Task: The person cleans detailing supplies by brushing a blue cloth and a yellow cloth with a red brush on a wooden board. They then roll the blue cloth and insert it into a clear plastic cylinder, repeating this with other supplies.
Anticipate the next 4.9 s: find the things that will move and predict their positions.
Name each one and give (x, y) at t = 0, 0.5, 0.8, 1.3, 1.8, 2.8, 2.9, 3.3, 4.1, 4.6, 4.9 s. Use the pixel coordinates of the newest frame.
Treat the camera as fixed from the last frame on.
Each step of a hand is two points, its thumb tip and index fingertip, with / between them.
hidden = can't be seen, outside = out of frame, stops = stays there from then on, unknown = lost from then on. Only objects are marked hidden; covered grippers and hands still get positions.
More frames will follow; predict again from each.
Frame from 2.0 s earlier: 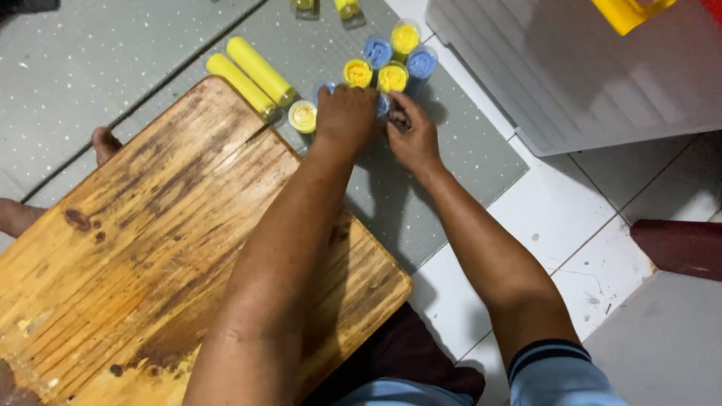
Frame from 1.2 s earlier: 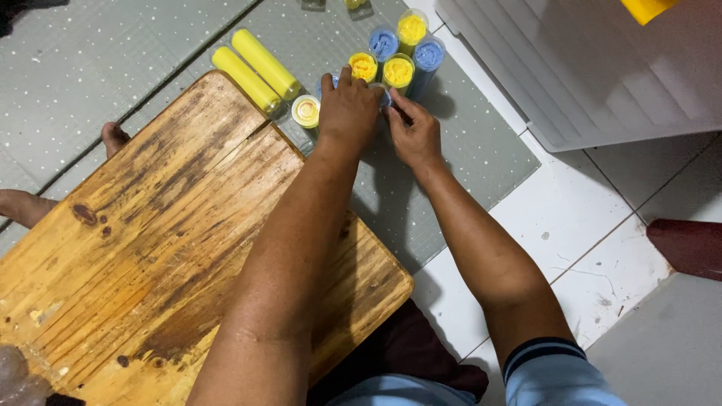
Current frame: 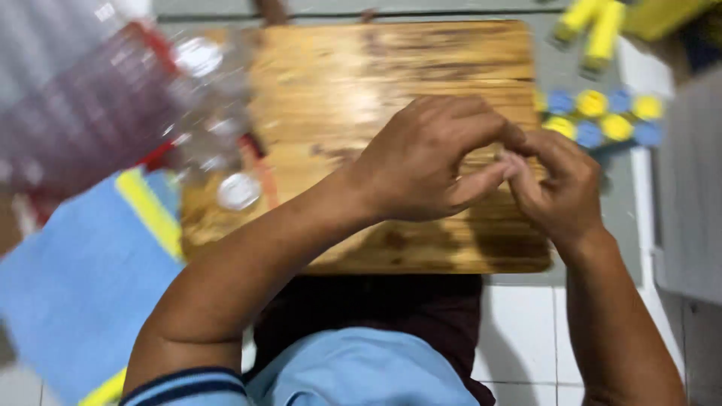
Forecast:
blue microfiber cloth: (79, 288) (79, 288) (56, 241) (6, 228) (46, 287) (440, 154) (437, 146) (448, 121) (435, 108) stops
red brush: (262, 171) (262, 171) (262, 171) (262, 171) (262, 171) (262, 171) (262, 171) (262, 171) (280, 122) (286, 127) (287, 123)
clear plastic lid: (238, 192) (238, 192) (238, 192) (238, 192) (238, 192) (238, 192) (238, 192) (238, 192) (238, 192) (238, 192) (270, 145)
left hand: (509, 165)/(512, 149) (75, 299)/(68, 292) (95, 311)/(83, 297) (47, 304)/(53, 279) outside (340, 51)/(337, 46) (350, 42)/(350, 34) (366, 20)/outside (304, 204)/(294, 184) (284, 180)/(269, 162) (273, 164)/(246, 141)
right hand: (510, 160)/(512, 144) (132, 306)/(132, 302) (150, 280)/(151, 269) (49, 243)/(46, 241) (135, 224)/(80, 196) (565, 32)/(563, 20) (530, 30)/(526, 18) (524, 15)/outside (275, 141)/(297, 145) (290, 142)/(308, 147) (291, 133)/(306, 139)

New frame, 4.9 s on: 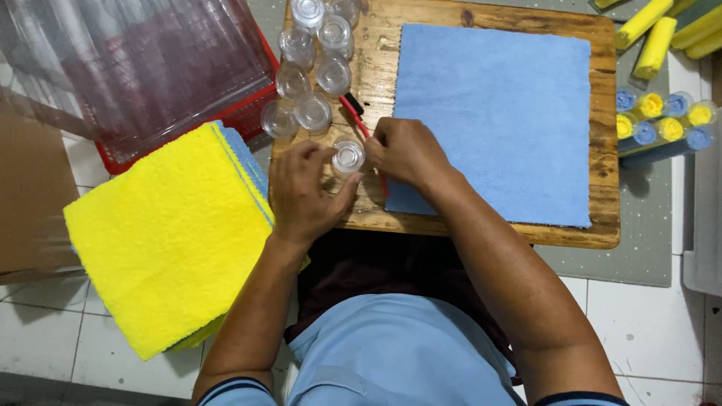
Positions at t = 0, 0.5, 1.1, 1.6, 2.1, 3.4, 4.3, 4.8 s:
red brush: (364, 135) (372, 139) (454, 172) (419, 203) (460, 212) (609, 216) (592, 214) (469, 206)
left hand: (359, 175)/(336, 152) (347, 142)/(266, 88) (407, 204)/(407, 189) (408, 199)/(398, 196) (401, 196)/(382, 181) (424, 229)/(410, 206) (421, 211)/(421, 201) (420, 210)/(418, 201)
right hand: (372, 146)/(380, 151) (383, 151)/(381, 160) (475, 188)/(462, 173) (444, 225)/(432, 211) (480, 237)/(472, 218) (608, 247)/(620, 218) (599, 247)/(607, 221) (494, 233)/(477, 211)

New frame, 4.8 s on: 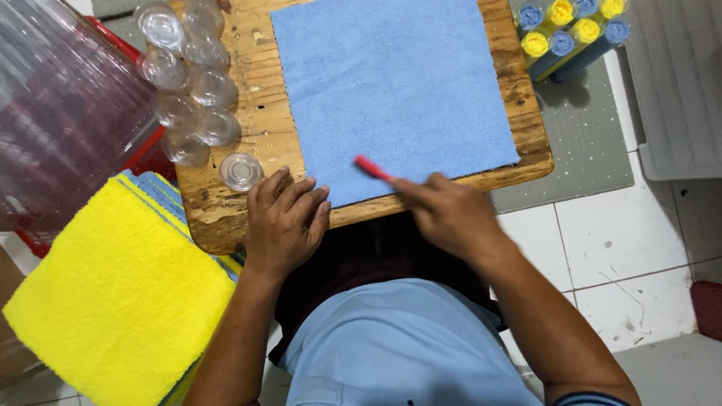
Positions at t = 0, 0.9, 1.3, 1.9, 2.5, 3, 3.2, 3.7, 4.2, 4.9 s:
red brush: (386, 177) (368, 184) (533, 142) (541, 133) (536, 125) (524, 118) (542, 113) (338, 170) (519, 150) (350, 175)
left hand: (329, 199)/(327, 190) (328, 204)/(324, 186) (347, 221)/(321, 183) (334, 214)/(322, 178) (339, 216)/(324, 180) (339, 214)/(324, 177) (340, 214)/(325, 177) (325, 192)/(324, 175) (325, 198)/(320, 176) (338, 200)/(333, 176)
right hand: (411, 200)/(387, 183) (392, 207)/(373, 190) (521, 163)/(533, 141) (513, 146)/(529, 138) (508, 145)/(525, 141) (512, 140)/(525, 133) (537, 145)/(537, 137) (369, 194)/(345, 176) (529, 186)/(527, 160) (379, 200)/(357, 178)

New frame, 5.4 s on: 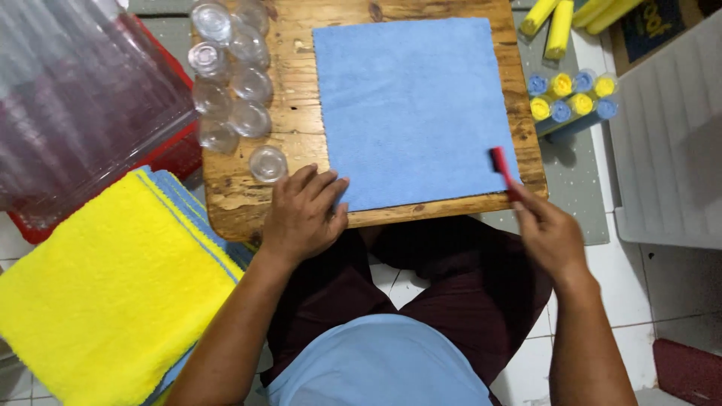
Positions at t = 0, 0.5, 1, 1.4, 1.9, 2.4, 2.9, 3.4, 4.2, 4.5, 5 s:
red brush: (507, 178) (566, 166) (558, 173) (556, 183) (400, 195) (473, 193) (376, 191) (516, 193) (478, 173) (467, 161) (448, 169)
left hand: (345, 203)/(346, 182) (250, 190)/(224, 176) (245, 199)/(226, 180) (245, 209)/(228, 190) (353, 222)/(357, 206) (359, 217)/(354, 211) (351, 213)/(346, 191) (353, 214)/(347, 184) (355, 213)/(349, 181) (349, 191)/(350, 173) (349, 196)/(348, 175)
right hand: (520, 213)/(512, 185) (544, 178)/(540, 201) (542, 191)/(536, 222) (545, 201)/(537, 231) (429, 233)/(410, 209) (494, 232)/(479, 205) (402, 222)/(385, 197) (532, 231)/(521, 202) (502, 215)/(485, 185) (488, 203)/(474, 179) (473, 203)/(452, 177)

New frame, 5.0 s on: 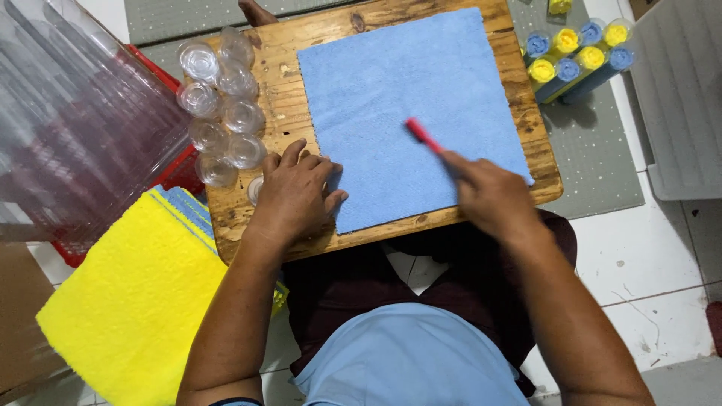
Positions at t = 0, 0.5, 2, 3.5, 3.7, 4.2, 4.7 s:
red brush: (434, 147) (380, 146) (495, 115) (372, 119) (457, 103) (339, 117) (503, 83)
left hand: (338, 192)/(335, 170) (335, 182)/(333, 164) (336, 181)/(327, 147) (334, 159)/(326, 136) (335, 159)/(325, 128) (336, 165)/(327, 127) (331, 149)/(327, 121)
right hand: (467, 178)/(441, 155) (410, 177)/(388, 153) (517, 155)/(500, 125) (404, 149)/(381, 130) (484, 141)/(464, 117) (372, 147)/(348, 126) (525, 123)/(511, 94)

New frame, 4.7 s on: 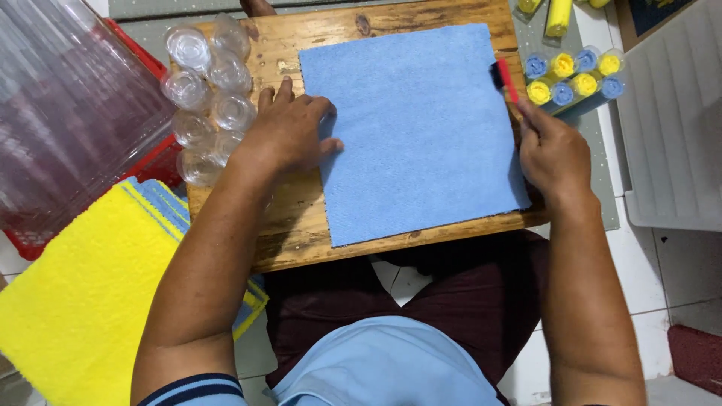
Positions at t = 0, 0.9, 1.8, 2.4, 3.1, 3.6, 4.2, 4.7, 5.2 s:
blue microfiber cloth: (412, 132) (412, 132) (412, 132) (412, 132) (412, 132) (412, 132) (412, 132) (424, 158) (460, 254)
red brush: (511, 90) (516, 74) (497, 57) (469, 74) (372, 71) (541, 49) (506, 215) (501, 218) outside
left hand: (334, 145)/(330, 116) (331, 145)/(330, 93) (330, 152)/(327, 94) (330, 159)/(325, 82) (331, 160)/(328, 74) (331, 159)/(328, 79) (341, 277)/(341, 260) (343, 263)/(339, 257) (292, 310)/(299, 305)
right hand: (530, 132)/(517, 102) (527, 114)/(524, 87) (516, 99)/(508, 71) (491, 107)/(477, 86) (391, 89)/(373, 76) (551, 86)/(552, 59) (515, 240)/(513, 217) (523, 236)/(520, 226) (700, 235)/(718, 235)

